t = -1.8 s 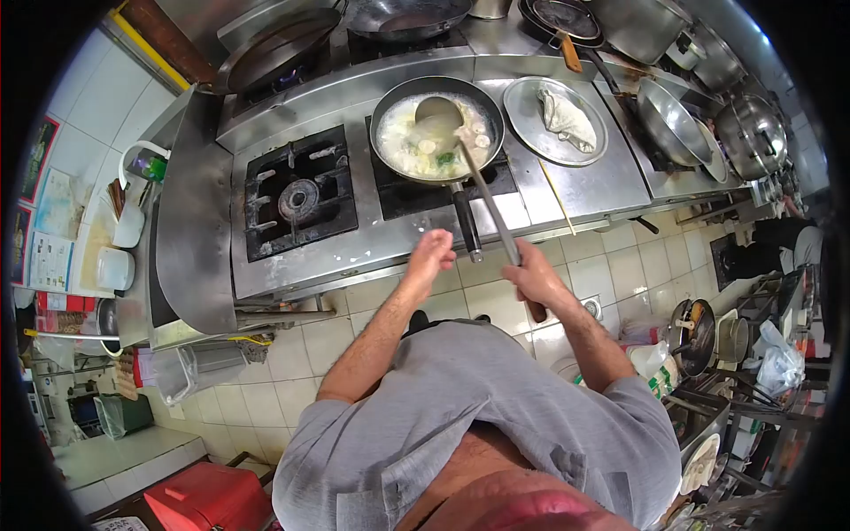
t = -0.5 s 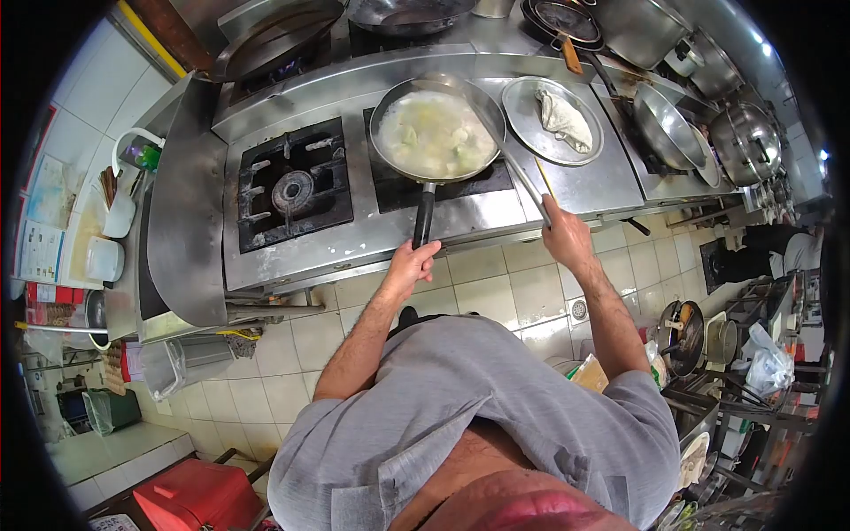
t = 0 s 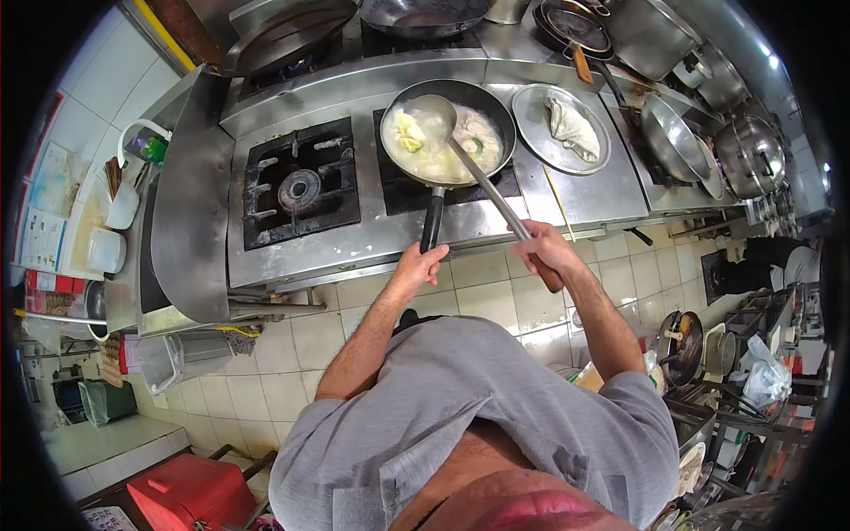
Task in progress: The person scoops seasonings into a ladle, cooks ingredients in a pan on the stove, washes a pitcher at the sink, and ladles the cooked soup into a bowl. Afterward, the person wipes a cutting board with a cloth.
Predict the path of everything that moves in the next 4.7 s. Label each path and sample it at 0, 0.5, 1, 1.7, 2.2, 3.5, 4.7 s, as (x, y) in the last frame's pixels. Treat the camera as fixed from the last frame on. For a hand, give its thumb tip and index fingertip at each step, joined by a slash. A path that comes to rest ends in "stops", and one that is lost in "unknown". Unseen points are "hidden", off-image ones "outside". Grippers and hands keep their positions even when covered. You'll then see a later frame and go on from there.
long metal ladle with wooden handle: (481, 177) (521, 148) (488, 193) (515, 187) (495, 192) (516, 173) (509, 176)
left hand: (447, 246)/(436, 256) (446, 247)/(435, 256) (446, 247)/(435, 254) (447, 246)/(436, 255) (452, 247)/(441, 257) (431, 179)/(432, 146) (391, 357)/(556, 336)
right hand: (518, 248)/(510, 233) (562, 225)/(559, 200) (522, 268)/(515, 252) (534, 256)/(534, 240) (527, 282)/(523, 258) (549, 285)/(549, 254) (544, 264)/(542, 237)

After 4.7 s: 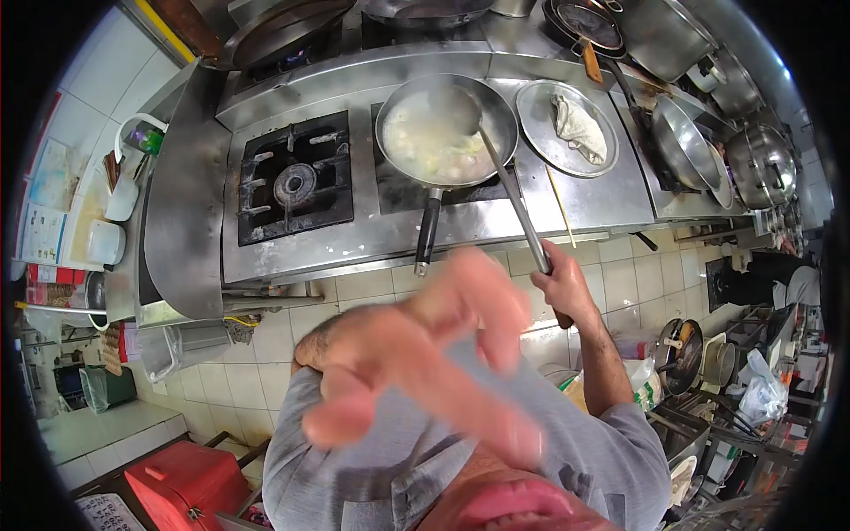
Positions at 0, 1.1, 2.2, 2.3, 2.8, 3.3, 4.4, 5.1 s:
long metal ladle with wooden handle: (506, 181) (487, 186) (480, 196) (476, 204) (494, 182) (474, 171) (494, 168) (453, 176)
left hand: (323, 425)/(509, 410) (427, 242)/(431, 249) (382, 315)/(380, 318) (385, 310)/(382, 310) (385, 312)/(382, 313) (382, 314)/(378, 315) (392, 309)/(387, 309) (314, 378)/(315, 379)
right hand: (539, 276)/(538, 247) (502, 258)/(502, 237) (503, 304)/(510, 267) (511, 319)/(516, 282) (527, 305)/(531, 269) (531, 254)/(518, 221) (515, 272)/(522, 234) (481, 245)/(487, 212)

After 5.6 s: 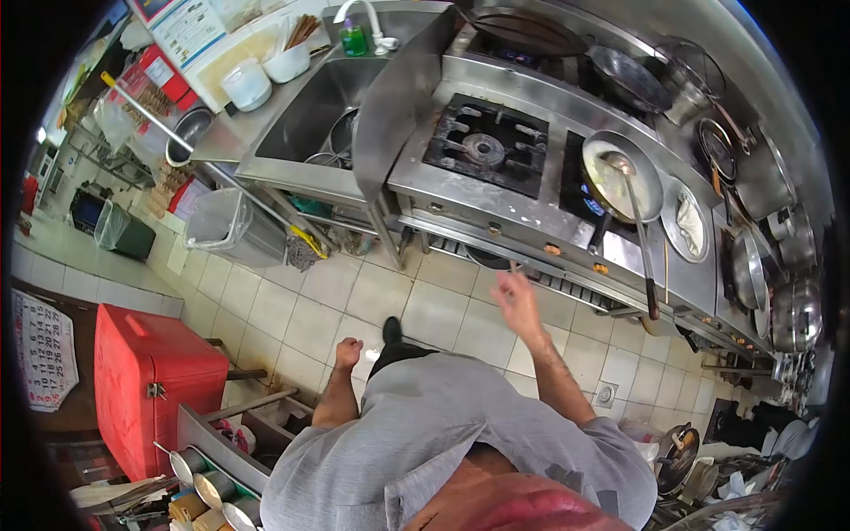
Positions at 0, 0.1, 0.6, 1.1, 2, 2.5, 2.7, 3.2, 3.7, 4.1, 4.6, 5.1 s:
left hand: (361, 343)/(358, 344) (354, 337)/(350, 336) (271, 348)/(274, 351) (257, 329)/(261, 333) (201, 266)/(206, 272) (215, 239)/(216, 242) (231, 230)/(232, 234) (289, 241)/(294, 239) (115, 104)/(109, 78) unknown
right hand: (495, 290)/(498, 277) (458, 307)/(459, 294) (247, 255)/(256, 253) (193, 197)/(204, 203) (116, 147)/(119, 160) (176, 171)/(179, 164) (193, 190)/(198, 181) (76, 362)/(68, 371) unknown

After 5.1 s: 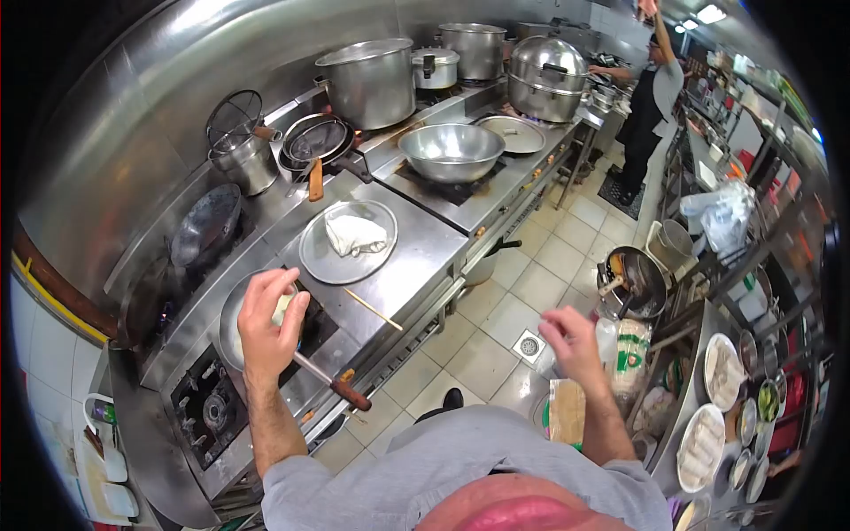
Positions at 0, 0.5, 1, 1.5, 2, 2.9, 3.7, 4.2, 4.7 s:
left hand: (303, 298)/(295, 274) (318, 279)/(310, 263) (454, 351)/(446, 350) (433, 420)/(427, 422) (395, 454)/(394, 454) (444, 364)/(441, 366) (477, 299)/(475, 300) (502, 274)/(498, 274) (517, 275)/(520, 278)
right hand: (544, 329)/(545, 318) (497, 271)/(488, 260) (548, 248)/(523, 244) (501, 279)/(488, 275) (394, 355)/(375, 334) (537, 269)/(533, 259) (562, 206)/(561, 207) (562, 192)/(562, 197) (554, 202)/(554, 204)

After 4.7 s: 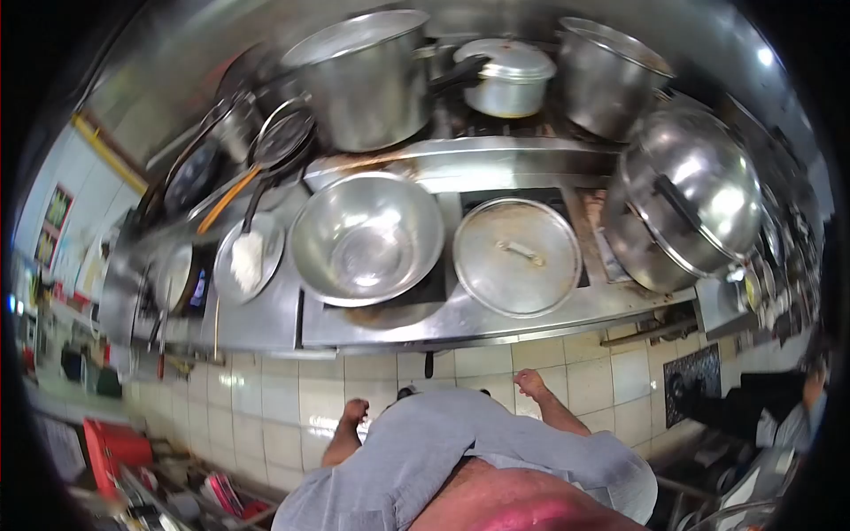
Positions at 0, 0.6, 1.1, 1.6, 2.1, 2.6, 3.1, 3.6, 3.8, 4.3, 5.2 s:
long metal ladle with wooden handle: (168, 314) (168, 314) (168, 314) (168, 314) (175, 320) (171, 312) (168, 320) (147, 324) (145, 330) (148, 340) (149, 339)
left hand: (365, 404)/(367, 408) (301, 463)/(300, 463) (288, 470)/(292, 469) (230, 439)/(233, 439) (211, 436)/(213, 436) (201, 405)/(203, 405) (200, 390)/(202, 390) (182, 373)/(184, 372) (187, 380)/(189, 380) stops
right hand: (511, 378)/(514, 378) (290, 403)/(291, 391) (198, 397)/(196, 383) (156, 352)/(167, 335) (158, 354)/(167, 335) (154, 355)/(162, 339) (149, 350)/(156, 341) (131, 350)/(134, 345) (131, 355)/(130, 348) (135, 363)/(132, 354) (132, 363)/(139, 359)

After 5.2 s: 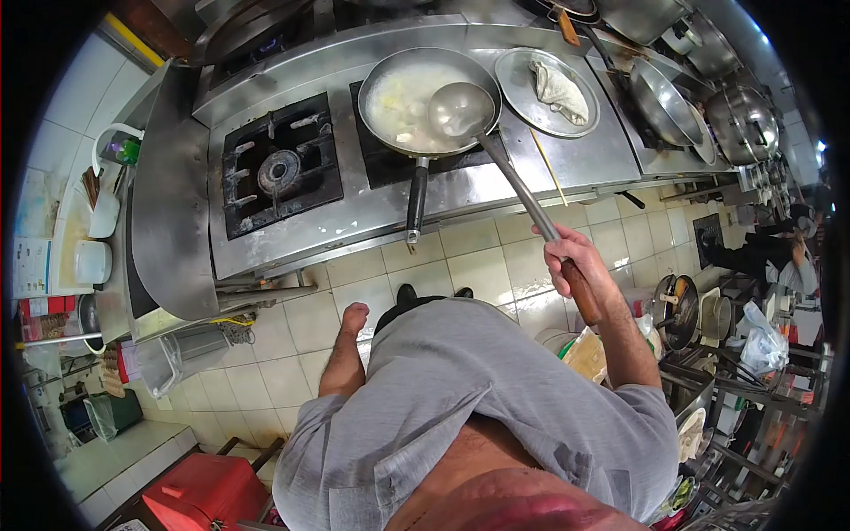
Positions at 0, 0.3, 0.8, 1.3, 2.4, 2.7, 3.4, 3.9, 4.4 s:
long metal ladle with wooden handle: (519, 189) (524, 183) (508, 171) (161, 138) (486, 139) (511, 157) (514, 185) (532, 208) (514, 151)
left hand: (366, 310)/(368, 308) (366, 308)/(367, 306) (363, 316)/(364, 315) (349, 338)/(349, 335) (425, 199)/(439, 209) (428, 201)/(440, 211) (402, 211)/(433, 221) (408, 212)/(431, 220) (403, 233)/(420, 242)
right hand: (554, 244)/(537, 233) (563, 242)/(550, 227) (566, 217)/(540, 210) (178, 167)/(182, 156) (524, 196)/(514, 175) (553, 221)/(540, 191) (548, 263)/(542, 227) (571, 278)/(555, 240) (549, 230)/(545, 190)

